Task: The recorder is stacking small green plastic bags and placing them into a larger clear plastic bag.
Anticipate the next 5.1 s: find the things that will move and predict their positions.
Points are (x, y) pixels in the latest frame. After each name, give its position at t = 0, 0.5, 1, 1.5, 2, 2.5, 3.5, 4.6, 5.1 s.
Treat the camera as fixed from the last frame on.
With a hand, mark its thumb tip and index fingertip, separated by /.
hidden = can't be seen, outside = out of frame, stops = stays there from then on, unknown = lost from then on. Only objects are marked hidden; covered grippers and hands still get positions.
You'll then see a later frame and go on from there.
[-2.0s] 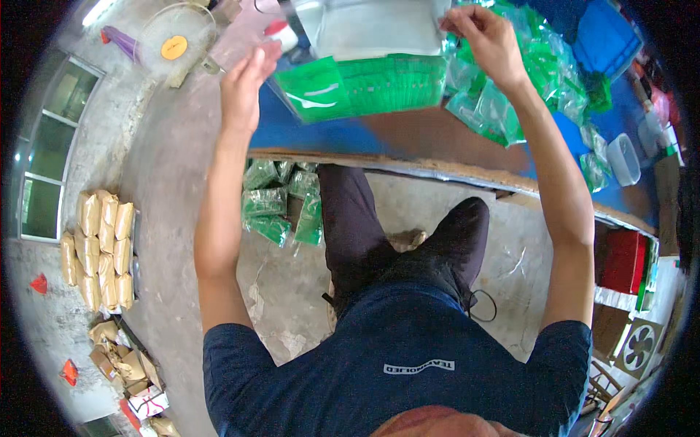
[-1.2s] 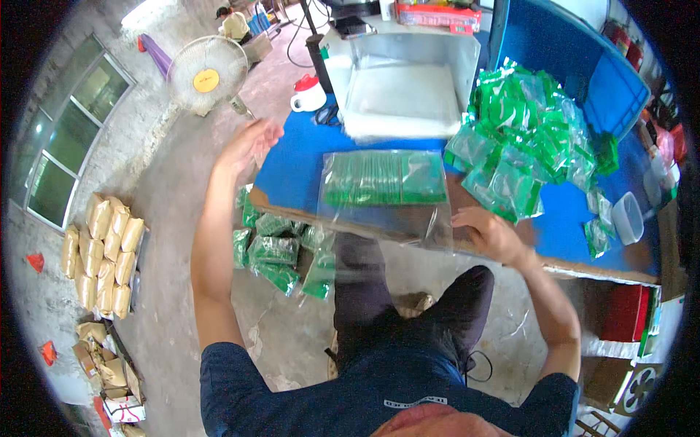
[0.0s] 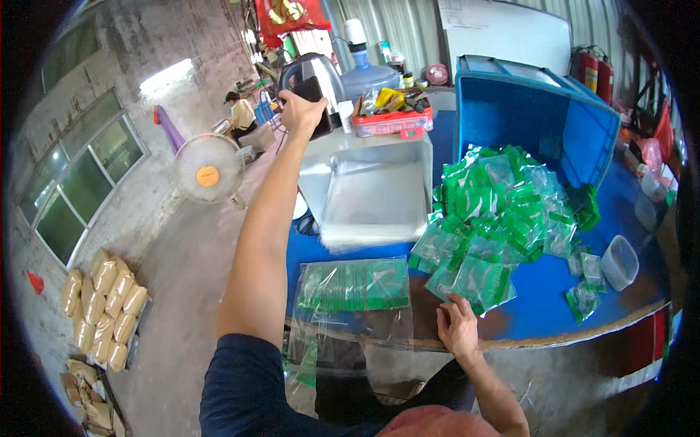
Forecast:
large clear plastic bag with green bags inside: (352, 304) (352, 304) (352, 304) (356, 296) (333, 288) (313, 281) (310, 288) stops
stack of small green plastic bags: hidden hidden hidden hidden hidden hidden (406, 337) (384, 341) (371, 357)
left hand: (325, 100)/(286, 97) (330, 106)/(301, 106) (354, 286)/(333, 255) (387, 290)/(363, 260) unknown
right hand: (442, 313)/(446, 306) (441, 313)/(446, 307) (442, 313)/(447, 307) (443, 302)/(449, 295) (438, 278)/(456, 250) (477, 247)/(486, 228) (429, 350)/(437, 330) (412, 329)/(402, 310) (420, 341)/(421, 333)

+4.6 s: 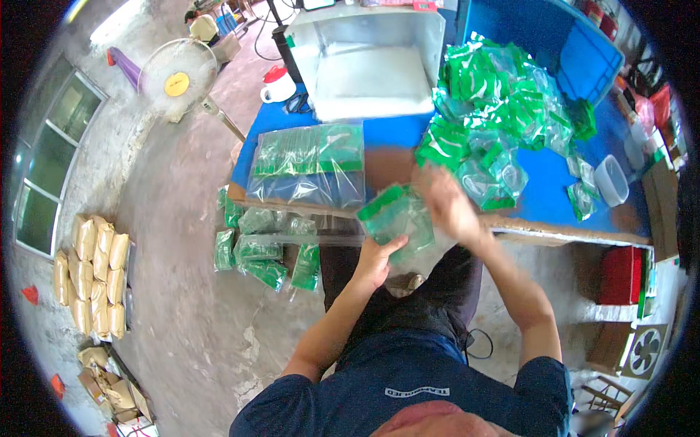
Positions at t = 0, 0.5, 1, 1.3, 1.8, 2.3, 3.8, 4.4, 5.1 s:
stack of small green plastic bags: (396, 219) (384, 238) (395, 221) (381, 223) (378, 225) (393, 221) (397, 220) (396, 221) (393, 228)
left hand: (405, 238)/(399, 219) (389, 257)/(389, 238) (400, 239)/(398, 224) (387, 239)/(391, 222) (389, 237)/(391, 227) (396, 238)/(395, 223) (403, 243)/(403, 223) (399, 247)/(399, 228) (391, 254)/(393, 232)
right hand: (427, 202)/(417, 180) (437, 215)/(439, 205) (435, 164)/(445, 160) (430, 195)/(427, 193) (415, 217)/(406, 201) (433, 229)/(433, 210) (446, 225)/(449, 201) (479, 164)/(492, 147) (454, 164)/(454, 154)

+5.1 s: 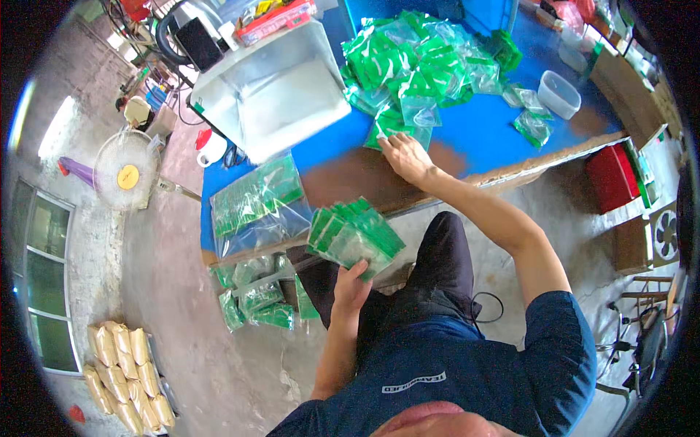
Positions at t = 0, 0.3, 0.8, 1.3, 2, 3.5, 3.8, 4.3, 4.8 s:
stack of small green plastic bags: (354, 237) (357, 230) (350, 253) (350, 240) (346, 233) (367, 196) (344, 238) (336, 186) (369, 168)
small green plastic bag: (385, 131) (384, 135) (340, 200) hidden hidden hidden hidden hidden hidden
small green plastic bag: (417, 134) (417, 134) (417, 134) (377, 157) (374, 189) hidden hidden hidden hidden
small green plastic bag: (420, 110) (420, 110) (420, 110) (420, 110) (395, 141) hidden hidden hidden hidden
left hand: (361, 261)/(357, 239) (360, 257)/(358, 237) (355, 279)/(355, 254) (360, 266)/(348, 244) (359, 248)/(354, 232) (369, 223)/(361, 207) (361, 262)/(348, 235) (355, 213)/(339, 191) (373, 189)/(348, 152)
right hand: (390, 153)/(386, 143) (381, 174)/(382, 162) (371, 211)/(368, 203) (380, 176)/(378, 152) (396, 173)/(399, 158) (585, 117)/(559, 100) (582, 245)/(559, 229) (493, 203)/(511, 116) (375, 189)/(378, 144)

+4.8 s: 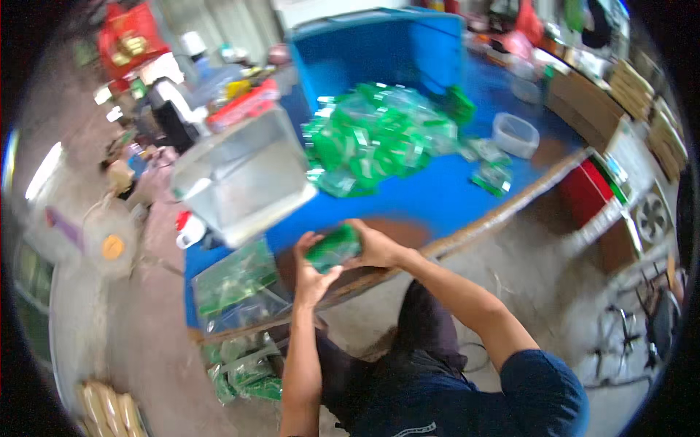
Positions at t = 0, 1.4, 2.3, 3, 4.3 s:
stack of small green plastic bags: (332, 249) (296, 276) (330, 318) (320, 300) (303, 326)
left hand: (338, 269)/(310, 237) (306, 291)/(298, 279) (336, 347)/(324, 320) (323, 324)/(327, 309) (302, 350)/(321, 323)
right hand: (340, 269)/(338, 225) (341, 180)/(355, 152) (343, 281)/(349, 270) (354, 262)/(363, 245) (336, 320)/(330, 298)

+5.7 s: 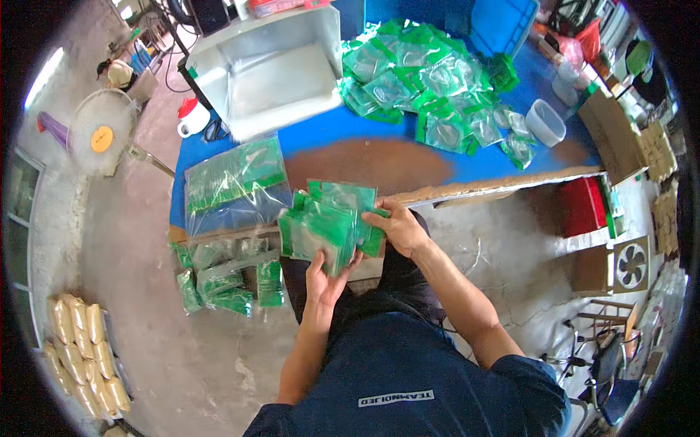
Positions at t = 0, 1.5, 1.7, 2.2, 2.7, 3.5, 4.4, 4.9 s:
stack of small green plastic bags: (325, 229) (330, 233) (335, 223) (333, 230) (331, 231) (330, 229) (331, 162) (341, 158)
small green plastic bag: hidden (397, 156) (360, 179) hidden hidden hidden hidden hidden
left hand: (317, 251)/(332, 234) (330, 254)/(331, 239) (334, 252)/(334, 234) (331, 259)/(326, 237) (331, 260)/(324, 240) (330, 248)/(330, 234) (308, 177)/(313, 159) (349, 183)/(307, 135)
right hand: (364, 214)/(365, 211) (388, 184)/(401, 160) (369, 200)/(368, 186) (397, 205)/(399, 183) (407, 146)/(428, 123) (396, 181)/(411, 158) (352, 194)/(358, 134) (349, 200)/(363, 134)

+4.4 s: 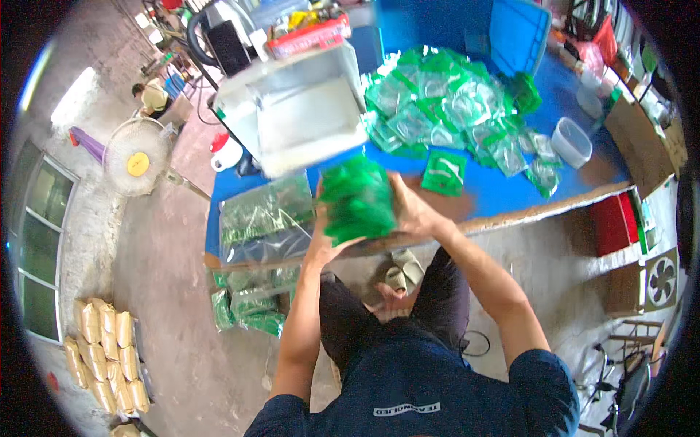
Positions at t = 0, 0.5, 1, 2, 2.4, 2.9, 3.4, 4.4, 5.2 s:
stack of small green plastic bags: (357, 200) (367, 196) (364, 194) (372, 245) (363, 225) (358, 218) (373, 216) (350, 196) (367, 255)
left hand: (335, 215)/(340, 196) (374, 221)/(334, 174) (376, 224)/(336, 175) (370, 276)/(363, 226) (344, 244)/(359, 222) (334, 233)/(359, 212) (351, 225)/(370, 211) (359, 217)/(350, 192) (320, 244)/(325, 225)
right hand: (377, 232)/(382, 173) (375, 236)/(387, 172) (375, 233)/(382, 180) (388, 239)/(356, 260) (367, 246)/(407, 195) (353, 262)/(410, 196) (407, 201)/(437, 168) (365, 236)/(397, 177) (375, 264)/(379, 212)

